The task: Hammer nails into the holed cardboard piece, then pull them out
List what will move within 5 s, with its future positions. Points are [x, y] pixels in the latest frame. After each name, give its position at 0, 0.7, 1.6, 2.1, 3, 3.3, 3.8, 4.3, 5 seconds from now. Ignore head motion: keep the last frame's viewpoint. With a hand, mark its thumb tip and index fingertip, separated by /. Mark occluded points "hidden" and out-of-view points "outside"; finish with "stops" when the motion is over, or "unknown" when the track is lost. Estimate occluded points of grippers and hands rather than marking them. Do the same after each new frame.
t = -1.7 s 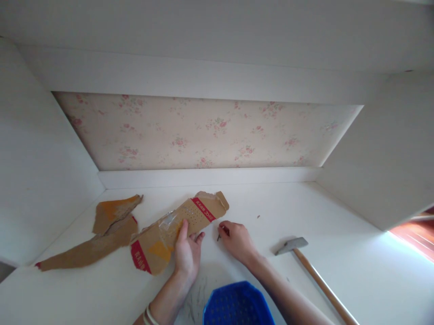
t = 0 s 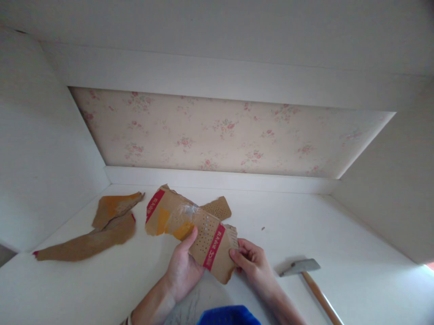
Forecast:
holed cardboard piece with red stripes: [192, 230] [198, 236] [222, 235] [229, 243] [231, 247] [232, 243] stops
left hand: [199, 227]/[212, 224] [204, 229]/[213, 230] [224, 244]/[225, 240] [228, 257]/[230, 252] [230, 259]/[232, 256] [225, 256]/[219, 225] [227, 261]/[233, 247] [225, 258]/[229, 244] [225, 258]/[229, 248]
right hand: [230, 249]/[226, 253] [232, 247]/[226, 244] [234, 246]/[225, 234] [233, 258]/[224, 249] [230, 265]/[221, 250] [232, 263]/[224, 245] [232, 269]/[223, 252] [234, 262]/[228, 252] [235, 264]/[227, 255]

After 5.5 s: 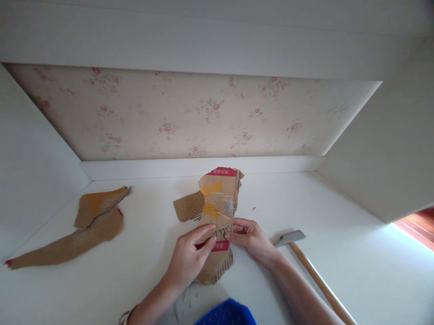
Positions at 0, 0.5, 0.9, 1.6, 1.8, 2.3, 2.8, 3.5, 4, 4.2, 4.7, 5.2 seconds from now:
holed cardboard piece with red stripes: [218, 223] [218, 223] [220, 224] [218, 224] [218, 224] [219, 224] [220, 225] [207, 218] [215, 223] stops
pair of small metal nails: hidden hidden hidden hidden hidden hidden hidden hidden [220, 230] [217, 232] [214, 235] [212, 238]
left hand: [214, 236]/[217, 227] [215, 238]/[217, 228] [214, 238]/[218, 229] [214, 238]/[216, 228] [214, 237]/[217, 227] [215, 240]/[217, 230] [215, 239]/[218, 230] [210, 229]/[206, 217] [215, 235]/[216, 227] [213, 236]/[216, 235] [212, 235]/[215, 235] [210, 235]/[211, 241]
right hand: [227, 236]/[219, 225] [226, 240]/[219, 225] [226, 241]/[218, 227] [225, 240]/[219, 224] [225, 241]/[221, 225] [225, 242]/[218, 223] [225, 242]/[217, 232] [231, 224]/[230, 222] [224, 226]/[226, 224] [219, 232]/[218, 231] [214, 238]/[211, 243] [214, 238]/[212, 245]

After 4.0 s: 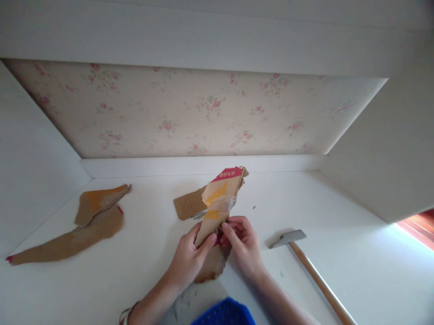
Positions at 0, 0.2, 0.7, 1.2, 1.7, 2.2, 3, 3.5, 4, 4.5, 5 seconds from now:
holed cardboard piece with red stripes: [216, 222] [213, 221] [213, 224] [212, 223] [179, 205] [167, 203] [175, 206] [203, 222] [204, 226] [205, 226] [179, 209]
pair of small metal nails: [220, 229] [217, 231] [214, 234] [212, 237] [223, 218] [202, 220] hidden hidden hidden hidden hidden
small metal nail: hidden hidden hidden hidden hidden hidden hidden [210, 220] [211, 227] [210, 225] [208, 228]
left hand: [215, 234]/[216, 226] [213, 236]/[216, 234] [212, 234]/[215, 234] [210, 234]/[211, 240] [183, 212]/[183, 215] [169, 206]/[170, 206] [178, 207]/[180, 205] [204, 224]/[208, 221] [204, 227]/[205, 231] [204, 227]/[208, 229] [180, 210]/[186, 206]
right hand: [224, 225]/[226, 223] [219, 231]/[218, 230] [215, 237]/[211, 242] [214, 238]/[212, 244] [223, 225]/[220, 232] [205, 227]/[198, 233] [212, 227]/[206, 230] [217, 228]/[211, 220] [220, 231]/[209, 228] [220, 234]/[210, 231] [212, 230]/[208, 231]

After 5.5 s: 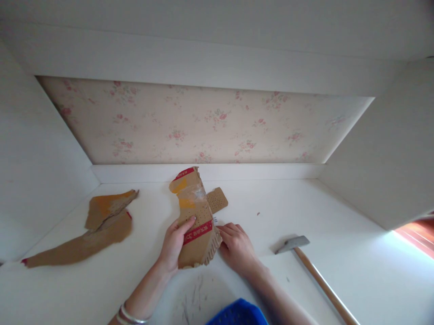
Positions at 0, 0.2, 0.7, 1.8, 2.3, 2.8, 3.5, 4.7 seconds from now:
holed cardboard piece with red stripes: [195, 218] [204, 225] [213, 232] [189, 221] [208, 237] [193, 225] [184, 220] [165, 303]
small metal nail: hidden hidden [213, 238] [229, 219] hidden hidden hidden hidden
small metal nail: hidden hidden hidden hidden [216, 229] [224, 225] [217, 228] hidden
left hand: [197, 217]/[199, 215] [206, 224]/[208, 221] [213, 232]/[215, 235] [201, 222]/[201, 214] [215, 232]/[217, 228] [197, 217]/[199, 214] [186, 214]/[191, 210] [193, 307]/outside
right hand: [219, 237]/[210, 236] [230, 227]/[223, 222] [218, 240]/[214, 242] [234, 223]/[226, 218] [221, 230]/[216, 231] [229, 226]/[223, 230] [223, 233]/[214, 233] [262, 250]/[248, 253]

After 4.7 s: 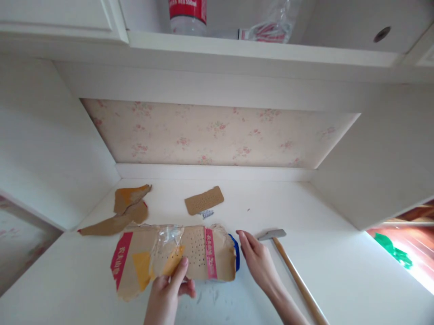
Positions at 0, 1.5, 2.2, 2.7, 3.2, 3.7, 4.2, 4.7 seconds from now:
holed cardboard piece with red stripes: [175, 256] [217, 252] [229, 255] [235, 258] stops
left hand: [191, 259]/[188, 278] [198, 260]/[195, 284] [203, 268]/[208, 261] [231, 274]/[236, 256] [245, 283]/[245, 260] [237, 276]/[244, 261] [238, 272]/[243, 261] [236, 267]/[242, 259]
right hand: [241, 234]/[233, 236] [276, 253]/[266, 249] [270, 250]/[267, 241] [278, 257]/[275, 248] [275, 256]/[272, 248] [278, 256]/[274, 248] [228, 216]/[229, 219] [205, 219]/[204, 214]

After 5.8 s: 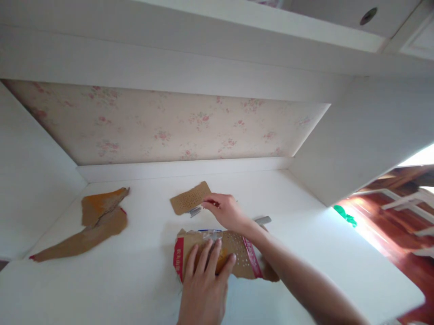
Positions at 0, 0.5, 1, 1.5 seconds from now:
small metal nail: [200, 206] [232, 241] [229, 241] [230, 238]
left hand: [231, 274]/[235, 256] [231, 272]/[235, 256] [232, 274]/[234, 257] [231, 245]/[233, 233]
right hand: [204, 205]/[202, 206] [237, 237]/[231, 238] [234, 241]/[227, 241] [235, 243]/[225, 242]

